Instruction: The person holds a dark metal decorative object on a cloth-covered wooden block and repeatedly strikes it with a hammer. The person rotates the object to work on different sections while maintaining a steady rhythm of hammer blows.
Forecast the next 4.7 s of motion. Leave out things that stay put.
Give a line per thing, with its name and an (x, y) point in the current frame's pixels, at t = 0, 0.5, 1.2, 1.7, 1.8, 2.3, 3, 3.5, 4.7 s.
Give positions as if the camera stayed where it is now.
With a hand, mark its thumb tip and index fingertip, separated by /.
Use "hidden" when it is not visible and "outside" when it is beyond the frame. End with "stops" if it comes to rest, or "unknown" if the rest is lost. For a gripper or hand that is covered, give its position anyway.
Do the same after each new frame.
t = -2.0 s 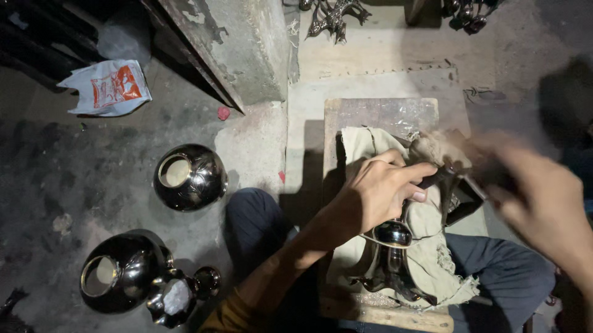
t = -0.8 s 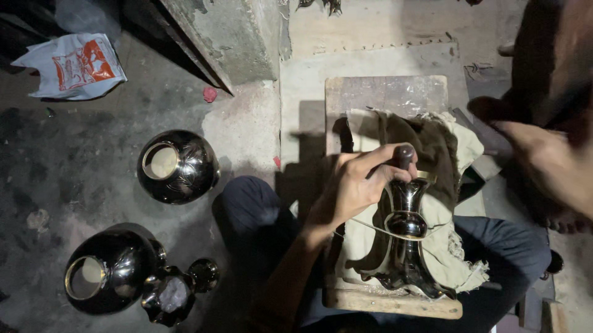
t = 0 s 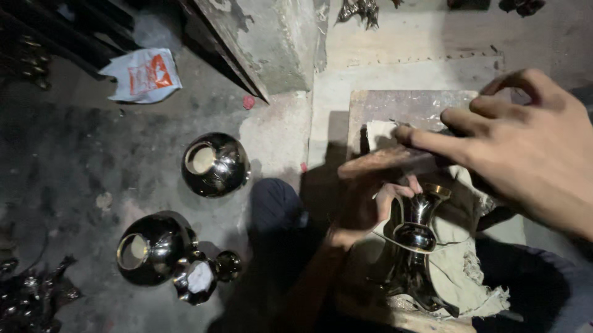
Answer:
wooden block mallet: (398, 159) (384, 140) (369, 151) (364, 131) (384, 149) (489, 115) outside (590, 116) (353, 118)
small dark metal chisel: (404, 179) (383, 170) (381, 177) (375, 174) (379, 175) (419, 171) (441, 180) (423, 178) (384, 170)
left hand: (405, 185)/(407, 195) (401, 183)/(403, 183) (401, 188)/(402, 192) (393, 183)/(395, 185) (395, 184)/(400, 184) (418, 188)/(419, 188) (417, 189)/(440, 169) (422, 192)/(428, 185) (404, 181)/(399, 179)
right hand: (469, 149)/(408, 120) (448, 106)/(386, 99) (433, 120)/(368, 111) (439, 108)/(379, 104) (442, 116)/(390, 110) (504, 161)/(498, 101) (540, 167)/(569, 116) (541, 157)/(570, 78) (412, 103)/(365, 104)

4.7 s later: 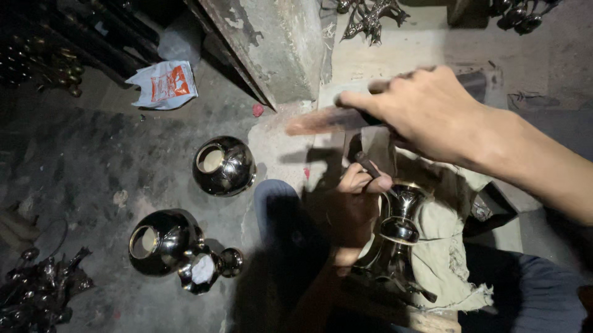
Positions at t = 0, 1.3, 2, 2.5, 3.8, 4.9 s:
wooden block mallet: (343, 118) (446, 152) (480, 155) (468, 151) (379, 113) (445, 279)
small dark metal chisel: (370, 167) (417, 176) (431, 179) (419, 170) (375, 165) hidden
left hand: (387, 178)/(383, 177) (411, 185)/(423, 174) (411, 192)/(430, 176) (402, 184)/(416, 166) (393, 179)/(387, 168) (361, 204)/(358, 191)
right hand: (394, 107)/(354, 106) (474, 171)/(462, 116) (480, 179)/(477, 127) (508, 174)/(474, 119) (423, 117)/(382, 107) (450, 294)/(440, 266)

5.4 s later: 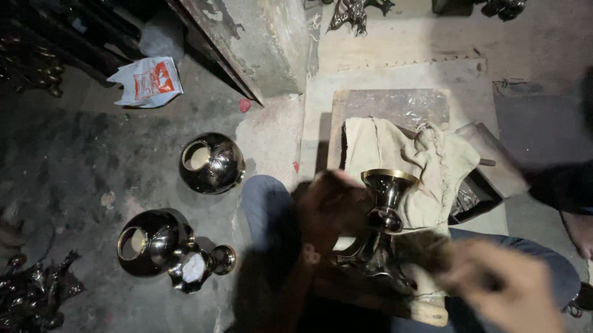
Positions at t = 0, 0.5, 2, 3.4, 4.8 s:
wooden block mallet: (454, 264) (527, 215) (406, 127) (377, 128) (448, 110)
small dark metal chisel: hidden (411, 166) (383, 156) (359, 165) (397, 156)
left hand: (358, 196)/(354, 182) (399, 182)/(417, 158) (384, 172)/(380, 149) (377, 171)/(365, 168) (400, 177)/(394, 146)
right hand: (465, 278)/(456, 252) (493, 222)/(508, 226) (461, 148)/(418, 107) (431, 115)/(389, 107) (483, 131)/(446, 93)

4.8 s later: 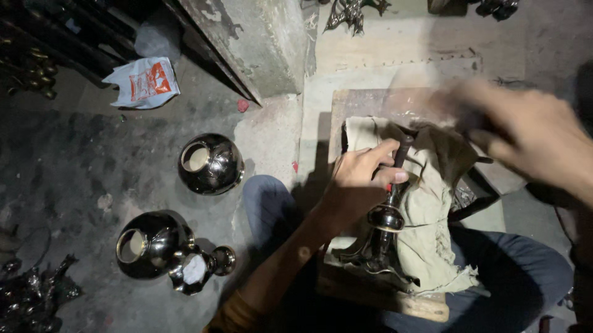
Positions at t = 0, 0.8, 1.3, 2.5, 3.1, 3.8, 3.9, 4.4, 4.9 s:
wooden block mallet: (449, 109) (531, 211) (527, 98) (513, 177) (510, 182) (493, 180) (544, 163) (528, 112) (521, 155)
small dark metal chisel: (400, 155) (406, 161) (410, 162) (449, 174) (450, 180) (442, 176) (443, 171) (423, 162) (444, 169)
left hand: (403, 176)/(397, 145) (417, 182)/(408, 150) (411, 180)/(411, 169) (428, 186)/(457, 161) (436, 183)/(462, 162) (427, 193)/(444, 164) (426, 194)/(440, 168) (405, 190)/(412, 171) (423, 191)/(445, 159)
right hand: (484, 130)/(447, 93) (501, 220)/(517, 225) (483, 146)/(511, 101) (479, 205)/(504, 170) (484, 203)/(513, 185) (492, 194)/(515, 173) (495, 190)/(519, 162) (480, 152)/(507, 107) (479, 180)/(502, 166)

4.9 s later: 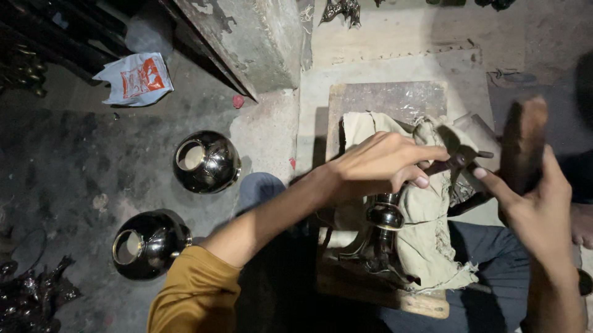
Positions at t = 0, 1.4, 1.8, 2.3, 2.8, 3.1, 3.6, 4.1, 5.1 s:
wooden block mallet: (524, 148) (554, 140) (510, 141) (398, 125) (461, 111) (480, 114) (562, 84) (506, 121) (551, 99)
small dark metal chisel: (445, 165) (420, 158) (417, 161) (380, 155) (402, 157) (406, 157) (407, 157) (416, 159) (377, 165)
left hand: (424, 187)/(446, 154) (401, 172)/(417, 148) (403, 176)/(411, 158) (386, 166)/(381, 158) (404, 174)/(400, 162) (393, 189)/(403, 174) (399, 179)/(404, 172) (406, 177)/(415, 166) (389, 173)/(386, 157)
right hand: (480, 175)/(504, 160) (509, 172)/(535, 140) (499, 159)/(519, 114) (452, 124)/(417, 92) (474, 153)/(474, 97) (496, 151)/(497, 99) (507, 125)/(520, 94) (501, 157)/(489, 108) (510, 143)/(524, 116)

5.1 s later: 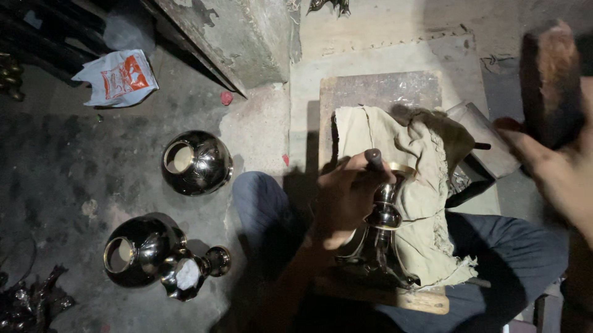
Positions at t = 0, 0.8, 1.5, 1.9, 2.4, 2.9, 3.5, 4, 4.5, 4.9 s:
wooden block mallet: (553, 85) (425, 140) (419, 268) (473, 259) (543, 188) (513, 178) (494, 158) (435, 143) (432, 107) (525, 158)
small dark metal chisel: (374, 162) (389, 165) (375, 131) (429, 151) (453, 168) (450, 175) (436, 167) (400, 166) (396, 163) (380, 161)
left hand: (388, 170)/(384, 154) (390, 174)/(395, 170) (386, 155)/(386, 129) (417, 168)/(439, 139) (431, 177)/(460, 153) (433, 186)/(463, 163) (422, 179)/(432, 160) (400, 172)/(407, 172) (395, 182)/(404, 168) (392, 172)/(395, 154)
right hand: (511, 133)/(525, 104) (490, 159)/(453, 103) (422, 281)/(416, 261) (461, 252)/(470, 231) (501, 205)/(520, 186) (509, 205)/(508, 178) (497, 182)/(500, 139) (473, 160)/(437, 109) (486, 163)/(434, 123) (506, 185)/(515, 133)

